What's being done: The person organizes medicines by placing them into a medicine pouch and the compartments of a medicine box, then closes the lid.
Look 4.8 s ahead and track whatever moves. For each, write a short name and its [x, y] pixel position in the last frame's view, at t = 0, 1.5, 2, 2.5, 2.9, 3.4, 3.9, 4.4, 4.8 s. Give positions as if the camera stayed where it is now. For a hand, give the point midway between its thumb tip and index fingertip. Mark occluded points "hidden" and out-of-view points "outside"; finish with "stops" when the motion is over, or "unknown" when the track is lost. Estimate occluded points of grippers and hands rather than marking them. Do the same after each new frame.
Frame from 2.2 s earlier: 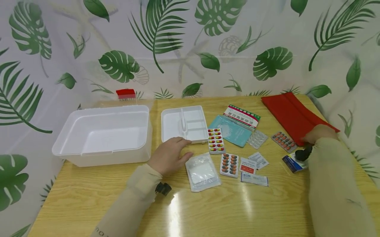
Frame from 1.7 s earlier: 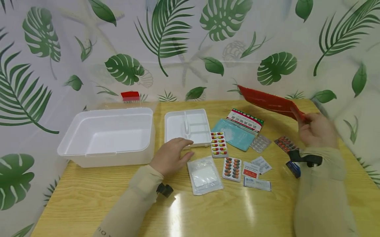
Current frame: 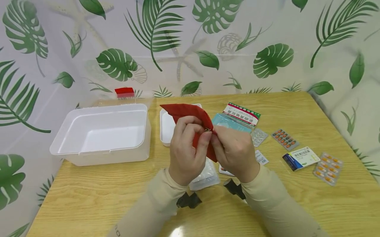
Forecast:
red zippered medicine pouch: [191, 120] [208, 120] [207, 126] [198, 125] [196, 126] [188, 126] [193, 130] [201, 122] [187, 117]
left hand: [212, 130] [172, 108] [176, 114] [168, 111] [168, 110] [168, 110] [172, 108] [184, 129] [160, 124]
right hand: [214, 132] [249, 103] [244, 105] [245, 114] [234, 116] [215, 126] [223, 123] [230, 115] [224, 117]

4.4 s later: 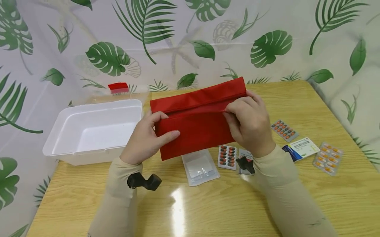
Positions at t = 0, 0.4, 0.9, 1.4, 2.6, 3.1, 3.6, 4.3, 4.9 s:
red zippered medicine pouch: [198, 119] [184, 114] [164, 100] [169, 104] [177, 108] [189, 119] [198, 128] [201, 136] [204, 138]
clear white gauze packet: [200, 167] [200, 167] [200, 167] [199, 166] [203, 128] [230, 85] [199, 114] [203, 127] [201, 130]
left hand: [182, 127] [156, 122] [144, 114] [148, 115] [159, 118] [167, 120] [173, 124] [179, 129] [181, 130]
right hand: [227, 111] [222, 113] [208, 141] [203, 154] [225, 123] [242, 96] [221, 116] [216, 125] [212, 127]

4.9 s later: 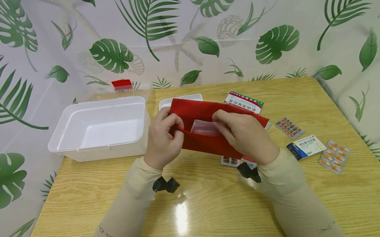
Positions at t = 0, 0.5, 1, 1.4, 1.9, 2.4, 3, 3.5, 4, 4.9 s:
red zippered medicine pouch: [208, 137] [208, 137] [210, 140] [212, 137] [188, 106] [173, 104] [177, 110] [174, 110] [170, 109] [182, 123]
clear white gauze packet: [205, 128] [211, 126] [206, 133] [203, 134] [184, 103] hidden hidden hidden hidden hidden
white medicine box with green and red stripes: [244, 103] [244, 103] [244, 103] [244, 103] [244, 103] [244, 103] [241, 107] [240, 108] [238, 86] [197, 111]
left hand: [185, 128] [185, 127] [186, 128] [186, 128] [165, 111] [158, 98] [153, 109] [152, 108] [156, 113] [164, 118]
right hand: [217, 125] [223, 124] [214, 129] [216, 130] [261, 94] [257, 111] [258, 106] [255, 108] [260, 93] [238, 105]

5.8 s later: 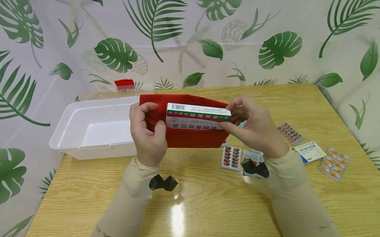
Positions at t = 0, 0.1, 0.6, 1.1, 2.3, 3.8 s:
red zippered medicine pouch: [190, 133] [190, 134] [191, 131] [189, 130] [182, 110] [195, 98]
left hand: [168, 114] [172, 113] [178, 112] [175, 112] [161, 107] [198, 118]
right hand: [227, 119] [225, 122] [227, 123] [229, 117] [233, 98] [250, 101]

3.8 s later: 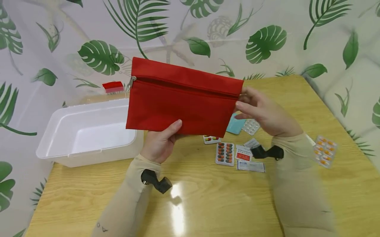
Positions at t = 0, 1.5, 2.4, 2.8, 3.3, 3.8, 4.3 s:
red zippered medicine pouch: [183, 98] [181, 98] [181, 98] [180, 106] [193, 123] [194, 134] [191, 126]
small blue and white medicine box: [311, 140] [268, 143] [234, 78] [196, 93] [192, 99] [194, 107] [188, 101]
left hand: [187, 117] [185, 115] [181, 112] [176, 109] [186, 117] [187, 116] [184, 113]
right hand: [238, 98] [267, 141] [245, 84] [222, 95] [216, 97] [208, 108] [207, 110]

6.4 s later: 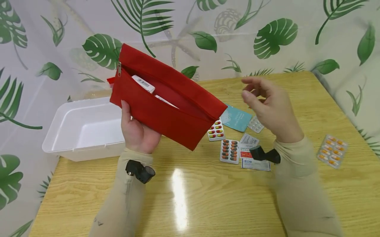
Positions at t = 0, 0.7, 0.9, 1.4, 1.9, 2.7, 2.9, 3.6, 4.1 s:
red zippered medicine pouch: [165, 97] [153, 94] [154, 94] [155, 95] [158, 97] [170, 104] [171, 110] [173, 112] [181, 114]
white medicine box with green and red stripes: [167, 103] [152, 96] [153, 96] hidden hidden [178, 113] [184, 116] hidden hidden
small blue and white medicine box: [143, 84] [133, 81] [134, 82] [137, 83] [141, 84] [156, 90] [159, 85] hidden hidden
teal sachet: [235, 118] [231, 116] [231, 116] [232, 110] [236, 100] [216, 85] [200, 96] [198, 99] [197, 106]
left hand: [144, 94] [131, 93] [133, 93] [134, 94] [136, 94] [149, 97] [154, 98] [159, 99] [165, 100]
right hand: [242, 92] [246, 118] [246, 119] [249, 110] [253, 101] [241, 106] [228, 114] [223, 116] [215, 122]

